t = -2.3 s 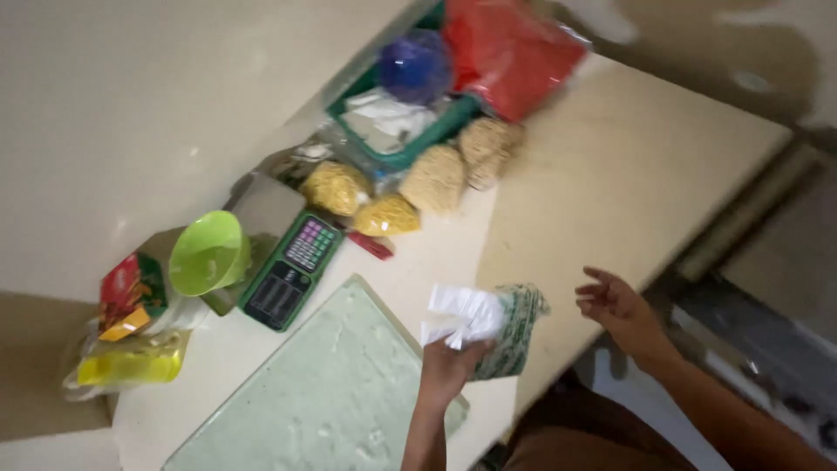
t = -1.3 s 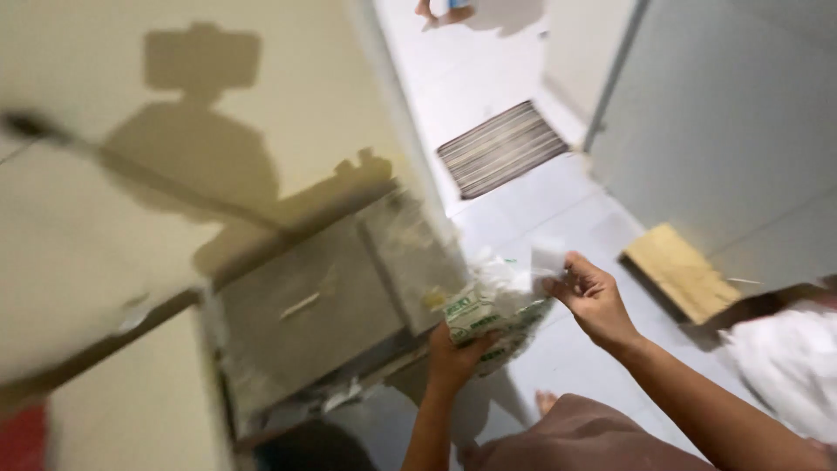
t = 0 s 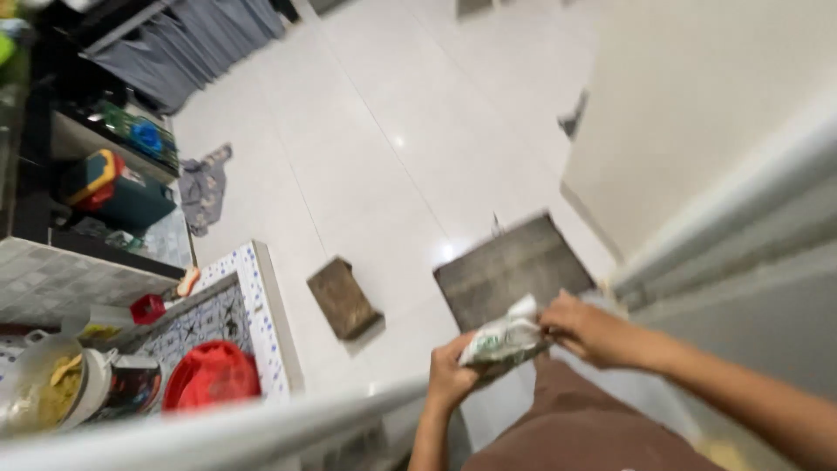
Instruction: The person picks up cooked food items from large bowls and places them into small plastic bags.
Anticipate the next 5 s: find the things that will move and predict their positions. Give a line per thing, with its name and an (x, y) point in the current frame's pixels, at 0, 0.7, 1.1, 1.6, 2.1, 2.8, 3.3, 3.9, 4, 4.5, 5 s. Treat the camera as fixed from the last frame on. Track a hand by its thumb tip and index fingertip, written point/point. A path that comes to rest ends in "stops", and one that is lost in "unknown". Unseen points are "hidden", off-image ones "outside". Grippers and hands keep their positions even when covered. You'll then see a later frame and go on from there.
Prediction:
green-printed pack of plastic bags: (505, 340) (399, 160) (341, 84) (285, 22) (216, 9) outside outside outside outside outside outside
left hand: (495, 360)/(488, 334) (396, 168)/(391, 154) (336, 92)/(335, 83) (280, 29)/(278, 21) (224, 24)/(216, 23) (130, 8)/(129, 10) outside (20, 2)/outside (9, 5)/outside outside outside
right hand: (546, 336)/(547, 339) (409, 149)/(394, 153) (350, 63)/(339, 76) outside/(281, 11) outside outside outside outside outside outside outside

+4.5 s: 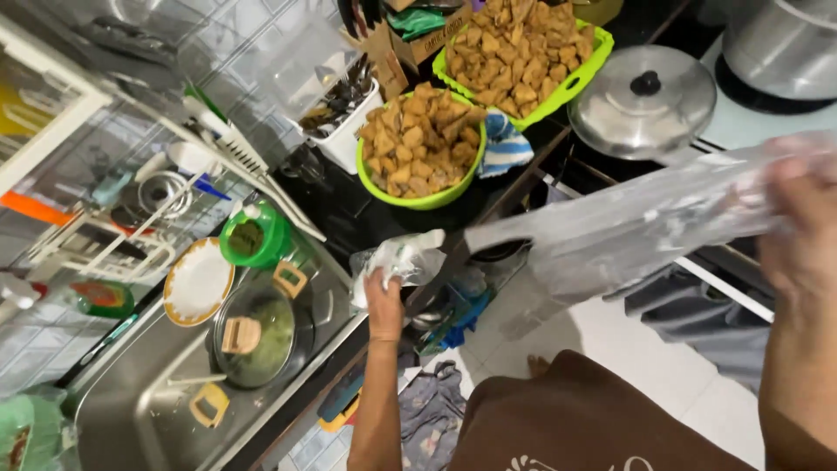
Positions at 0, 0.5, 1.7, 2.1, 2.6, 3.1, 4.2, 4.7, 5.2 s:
clear plastic bag: (634, 225) (538, 197) (443, 182) (457, 146) (479, 159) (489, 145) (483, 65) (493, 57) (499, 172)
left hand: (395, 282)/(395, 277) (468, 239)/(458, 194) (433, 228)/(434, 237) (483, 158)/(476, 158) (446, 167)/(450, 171) (475, 159)/(448, 144) (471, 97)/(463, 75) (464, 129)/(478, 102) (462, 170)/(465, 166)
right hand: (780, 167)/(792, 159) (524, 169)/(509, 157) (480, 159)/(478, 162) (471, 156)/(470, 149) (506, 141)/(510, 132) (486, 122)/(498, 117) (538, 99)/(528, 69) (543, 112)/(546, 65) (537, 40)/(523, 20)

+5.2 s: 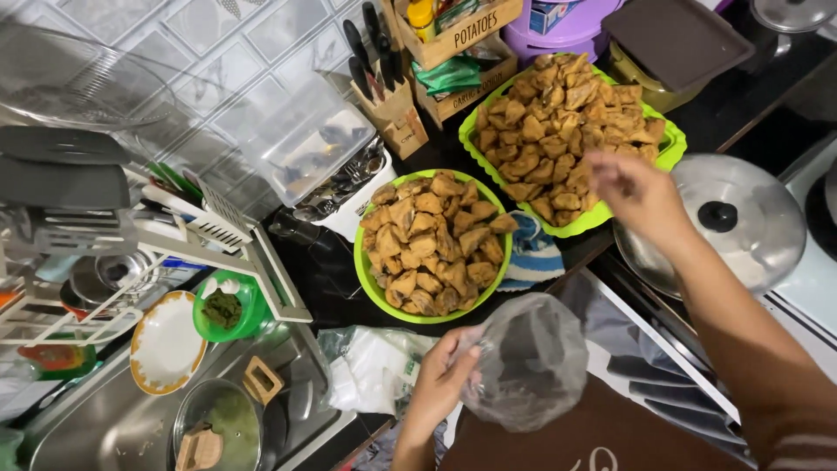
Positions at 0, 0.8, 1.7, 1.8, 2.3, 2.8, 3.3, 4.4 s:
clear plastic bag: (526, 361) (527, 343) (537, 324) (539, 326) (562, 292) (574, 273) (572, 296) (559, 293)
fried tofu piece: hidden hidden hidden hidden (652, 124) (579, 265) (563, 294) hidden
fried tofu piece: hidden hidden hidden hidden hidden (656, 150) (632, 154) (576, 276)
left hand: (478, 351)/(483, 330) (480, 333)/(484, 320) (490, 316)/(490, 302) (491, 315)/(492, 303) (519, 282)/(525, 271) (532, 257)/(543, 258) stops
right hand: (601, 185)/(588, 161) (573, 131)/(545, 115) (611, 142)/(605, 112) (612, 140)/(612, 110) (648, 131)/(645, 104) (588, 267)/(574, 240) (617, 175)/(620, 144) (571, 280)/(557, 262)

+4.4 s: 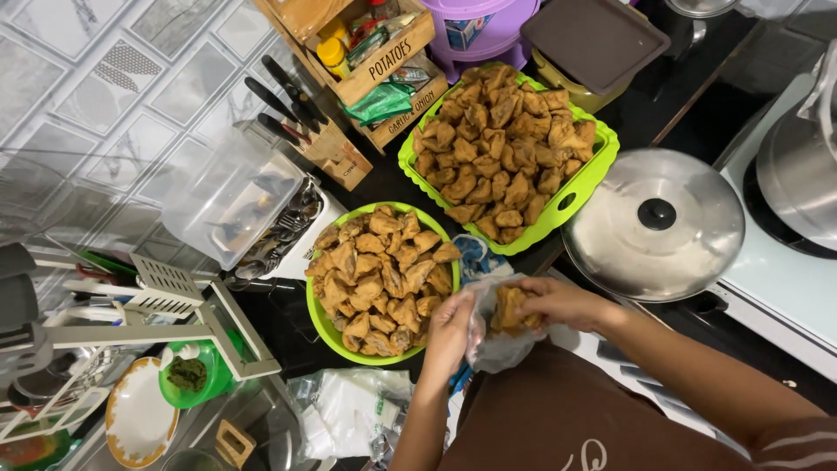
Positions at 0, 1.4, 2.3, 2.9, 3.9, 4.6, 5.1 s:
clear plastic bag: (504, 323) (496, 310) (498, 313) (497, 311) (490, 311) (496, 311) (494, 317)
fried tofu piece: (513, 309) (494, 303) (498, 307) (497, 305) hidden hidden hidden
fried tofu piece: hidden hidden (544, 187) (566, 199) (476, 313) (475, 314) hidden
fried tofu piece: hidden hidden hidden hidden hidden (509, 212) (477, 306)
left hand: (470, 293)/(481, 288) (431, 295)/(447, 280) (433, 297)/(448, 282) (435, 296)/(450, 280) (430, 299)/(447, 283) (424, 298)/(440, 285) (433, 296)/(449, 285)
right hand: (512, 310)/(501, 288) (514, 188)/(528, 164) (541, 220)/(521, 194) (555, 179)/(559, 180) (504, 249)/(498, 248) (502, 205)/(497, 200) (473, 332)/(464, 304)

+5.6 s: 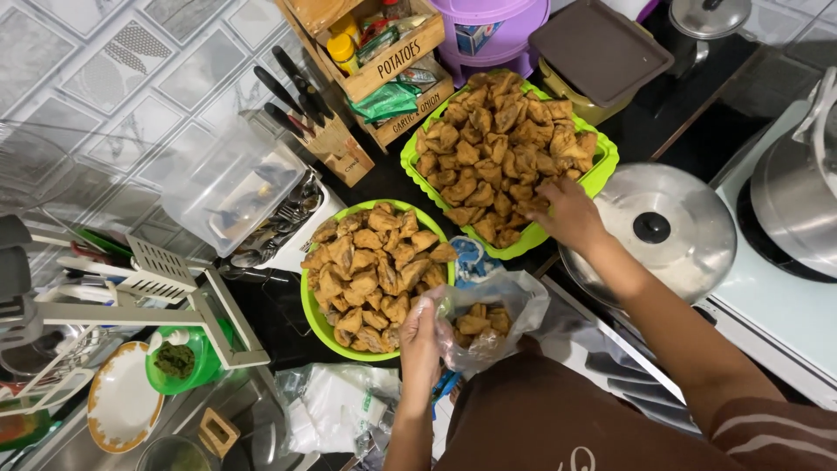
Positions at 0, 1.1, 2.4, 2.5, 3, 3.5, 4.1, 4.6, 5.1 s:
fried tofu piece: (536, 205) (481, 302) (470, 321) (469, 323) (467, 321) (467, 322) hidden hidden hidden
fried tofu piece: hidden hidden hidden hidden (522, 198) (519, 207) (460, 325) hidden hidden
right hand: (527, 215)/(539, 186) (495, 313)/(476, 291) (493, 236)/(472, 221) (498, 227)/(481, 207) (522, 212)/(519, 206) (526, 217)/(540, 225) (457, 344)/(465, 340) (511, 297)/(481, 283) (574, 172)/(561, 132)

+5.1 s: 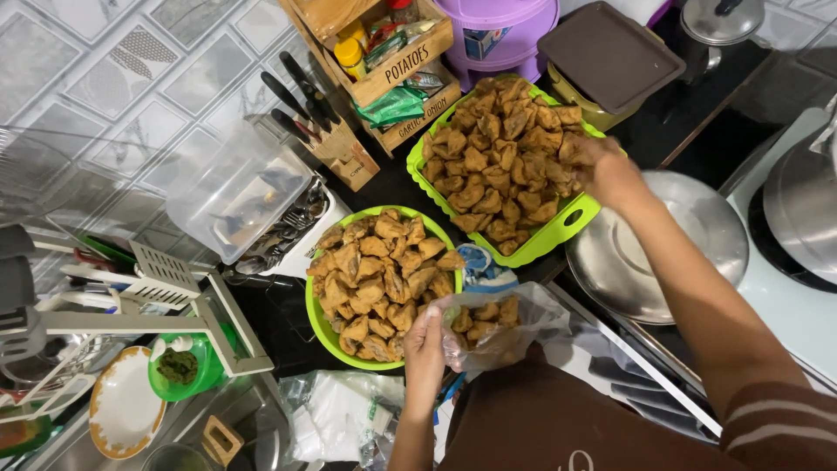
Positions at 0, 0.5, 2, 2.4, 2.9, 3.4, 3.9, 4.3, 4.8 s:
fried tofu piece: (578, 150) (575, 152) (603, 161) (481, 322) (478, 333) (480, 332) (478, 330) stops
fried tofu piece: hidden hidden hidden (591, 167) (591, 167) (591, 167) (586, 159) (594, 153) (567, 132)
right hand: (584, 180)/(570, 139) (578, 166)/(566, 139) (594, 145)/(581, 138) (490, 336)/(468, 320) (505, 351)/(454, 296) (558, 232)/(537, 220) (585, 164)/(586, 151) (611, 139)/(601, 128) (550, 155)/(565, 133)

